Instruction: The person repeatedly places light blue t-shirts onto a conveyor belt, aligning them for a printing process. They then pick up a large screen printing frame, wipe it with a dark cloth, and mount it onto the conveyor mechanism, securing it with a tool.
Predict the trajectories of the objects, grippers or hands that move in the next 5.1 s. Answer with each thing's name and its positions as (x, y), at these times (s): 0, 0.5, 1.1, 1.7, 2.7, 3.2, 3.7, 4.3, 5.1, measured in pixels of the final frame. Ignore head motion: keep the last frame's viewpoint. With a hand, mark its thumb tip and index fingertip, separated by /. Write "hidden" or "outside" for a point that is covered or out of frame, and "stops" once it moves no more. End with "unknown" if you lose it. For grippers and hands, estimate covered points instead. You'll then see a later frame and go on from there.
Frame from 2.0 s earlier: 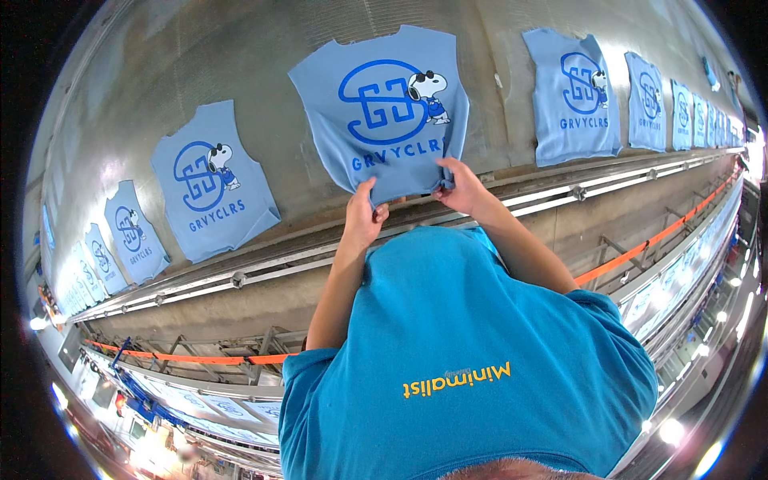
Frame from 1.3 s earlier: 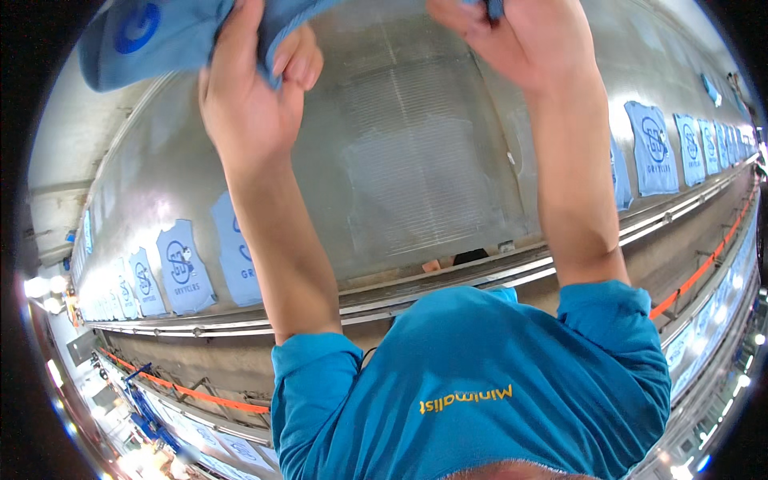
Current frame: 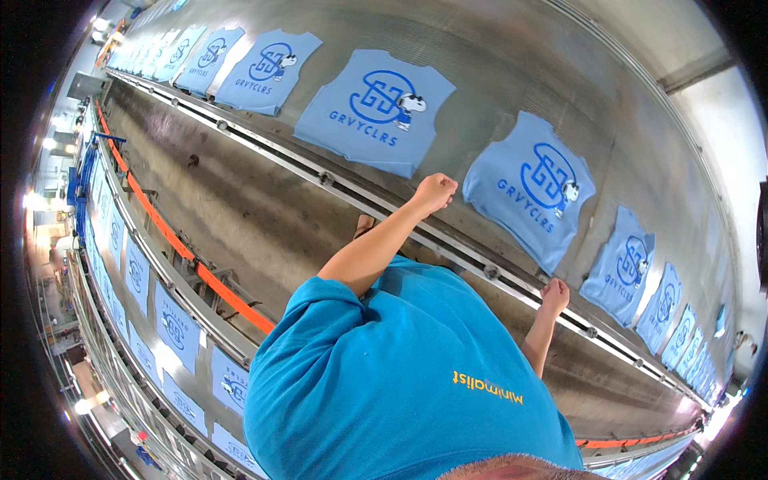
light blue printed shirt panel: (376, 110) (368, 99) (375, 105) (372, 82) (373, 95) (375, 76) outside (309, 126) (379, 104)
left hand: (456, 181)/(453, 188) (312, 132)/(310, 131) (313, 134)/(308, 140) (339, 129)/(333, 140) (330, 136)/(329, 141) (348, 132)/(349, 136) outside (276, 94)/(288, 104) (307, 116)/(309, 121)
right hand: (555, 273)/(553, 274) (411, 170)/(416, 181) (418, 187)/(412, 196) (403, 172)/(403, 175) (380, 172)/(383, 174) (367, 134)/(368, 138) outside (423, 162)/(414, 160) (431, 188)/(430, 190)

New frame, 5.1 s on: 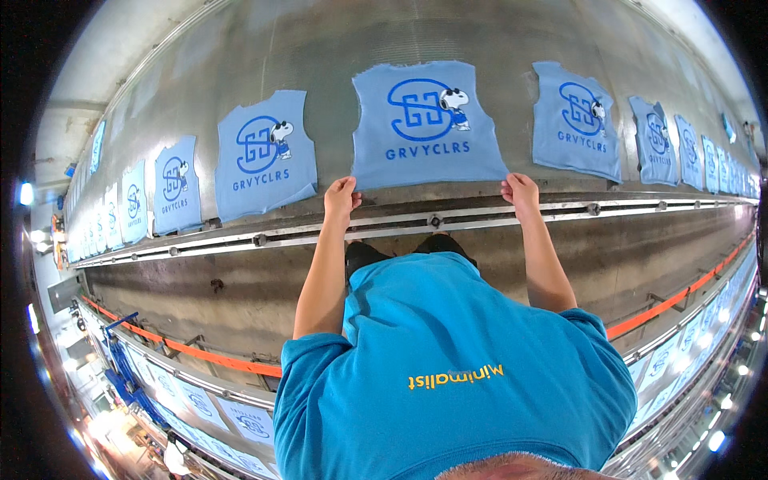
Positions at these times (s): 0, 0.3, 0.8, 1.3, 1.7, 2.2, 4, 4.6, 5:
light blue printed shirt panel: (264, 154) (264, 154) (256, 160) (244, 154) (256, 155) (258, 153) (251, 139) (241, 120) (170, 72)
left hand: (350, 175)/(353, 179) (257, 200)/(260, 200) (243, 210)/(242, 220) (255, 186)/(259, 196) (233, 215)/(237, 217) (254, 204)/(258, 211) (239, 178)/(241, 187) (222, 131)/(227, 137) (90, 87)/(105, 82)
right hand: (510, 172)/(507, 174) (422, 174)/(423, 175) (326, 188)/(339, 203) (300, 182)/(301, 188) (299, 183)/(316, 178) (322, 193)/(329, 195) (286, 176)/(288, 184) (244, 123)/(246, 131) (138, 38)/(146, 50)

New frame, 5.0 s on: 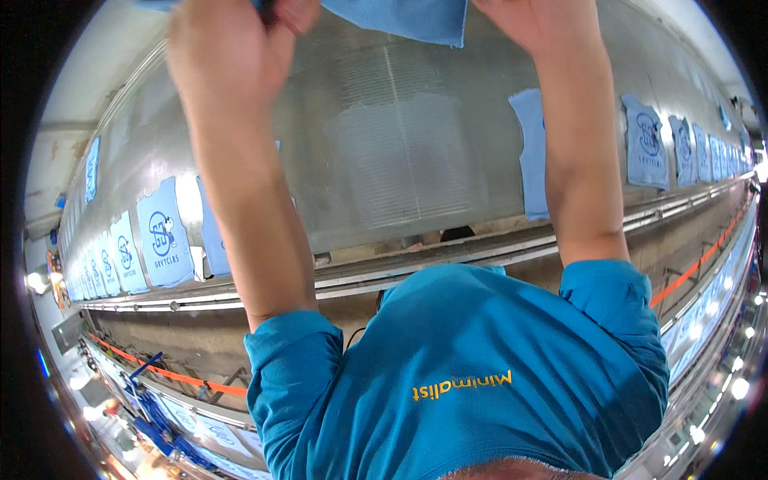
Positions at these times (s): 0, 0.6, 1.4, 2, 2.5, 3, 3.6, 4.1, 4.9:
light blue printed shirt panel: (390, 18) (429, 216) (392, 156) stops
light blue printed shirt panel: (214, 228) (214, 228) (214, 228) (226, 220) (220, 218) (227, 209) (182, 174) (93, 164) (191, 181)
left hand: outside (323, 194)/(337, 196) (284, 241)/(281, 239) (226, 253)/(236, 263) (234, 263)/(238, 269) (231, 250)/(247, 252) (158, 185)/(167, 182) (58, 191)/(69, 161) (124, 230)/(136, 224)
right hand: outside (539, 177)/(538, 181) (448, 227)/(447, 224) (313, 238)/(313, 249) (285, 252)/(291, 250) (271, 240)/(273, 243) (196, 184)/(198, 188) (76, 133)/(92, 112) (260, 181)/(266, 172)

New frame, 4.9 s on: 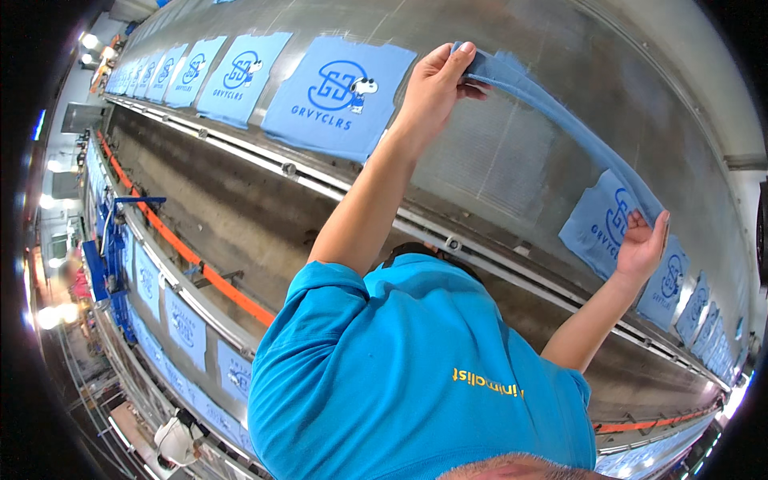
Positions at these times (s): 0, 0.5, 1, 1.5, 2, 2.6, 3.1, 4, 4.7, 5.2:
light blue printed shirt panel: (564, 120) (495, 149) stops
light blue printed shirt panel: (338, 96) (338, 96) (338, 96) (325, 82) (339, 97) (333, 83) (336, 85) hidden (330, 72) (335, 82)
left hand: (470, 54)/(480, 69) (415, 173)/(413, 182) (268, 121)/(272, 132) (300, 122)/(295, 135) (279, 142)/(284, 135) (293, 126)/(289, 135) (306, 124)/(307, 132) outside (248, 28)/(258, 36) (268, 102)/(271, 109)
right hand: (660, 214)/(652, 206) (519, 237)/(518, 241) (373, 160)/(364, 179) (336, 135)/(334, 145) (368, 172)/(376, 164) (338, 141)/(337, 143) (332, 129)/(330, 134) unknown

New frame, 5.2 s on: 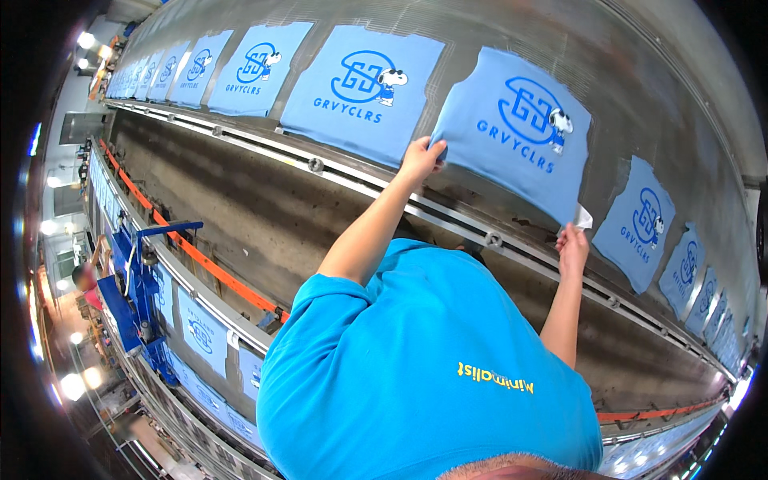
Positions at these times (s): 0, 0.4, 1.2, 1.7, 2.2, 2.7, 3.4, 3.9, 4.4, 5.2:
light blue printed shirt panel: (516, 130) (476, 114) stops
light blue printed shirt panel: (360, 92) (360, 92) (345, 69) (354, 73) (337, 19) outside (324, 20) (374, 82) (359, 79) (359, 79)
left hand: (444, 142)/(442, 149) (308, 119)/(312, 128) (322, 120)/(320, 131) (331, 120)/(331, 134) (327, 20)/(336, 29) (271, 9)/(296, 8) (247, 11)/(256, 14) (301, 114)/(303, 118) (241, 98)/(247, 99) (232, 102)/(228, 108)
right hand: (571, 223)/(568, 227) (452, 186)/(446, 191) (374, 127)/(373, 136) (371, 125)/(369, 133) (376, 33)/(376, 33) (425, 41)/(439, 31) (441, 41)/(432, 42) (424, 160)/(429, 166) (353, 147)/(353, 147) (281, 111)/(291, 112)

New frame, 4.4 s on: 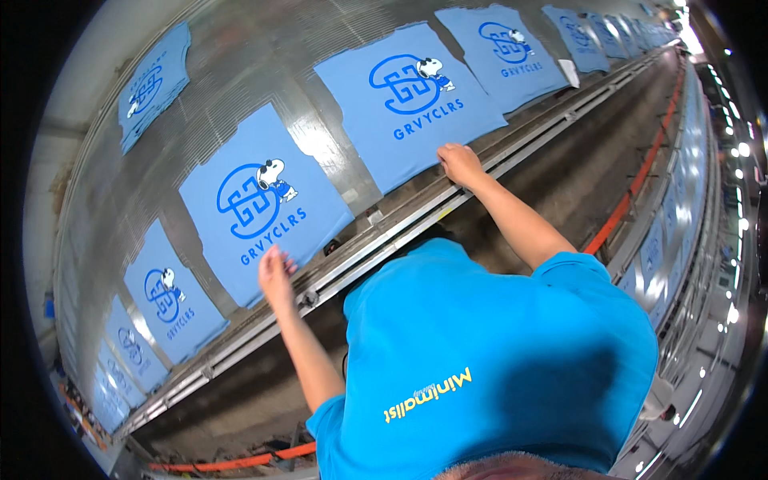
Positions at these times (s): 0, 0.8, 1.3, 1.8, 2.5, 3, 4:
light blue printed shirt panel: (262, 202) (258, 205) (260, 205) (238, 200) (235, 201) (231, 195) (222, 180)
left hand: (275, 251)/(277, 247) (243, 280)/(246, 289) (249, 293)/(245, 283) (257, 258)/(262, 255) (245, 246)/(254, 240) unknown
right hand: (445, 161)/(443, 161) (330, 214)/(339, 205) (345, 220)/(347, 213) (301, 228)/(301, 228) (271, 227)/(272, 231) unknown

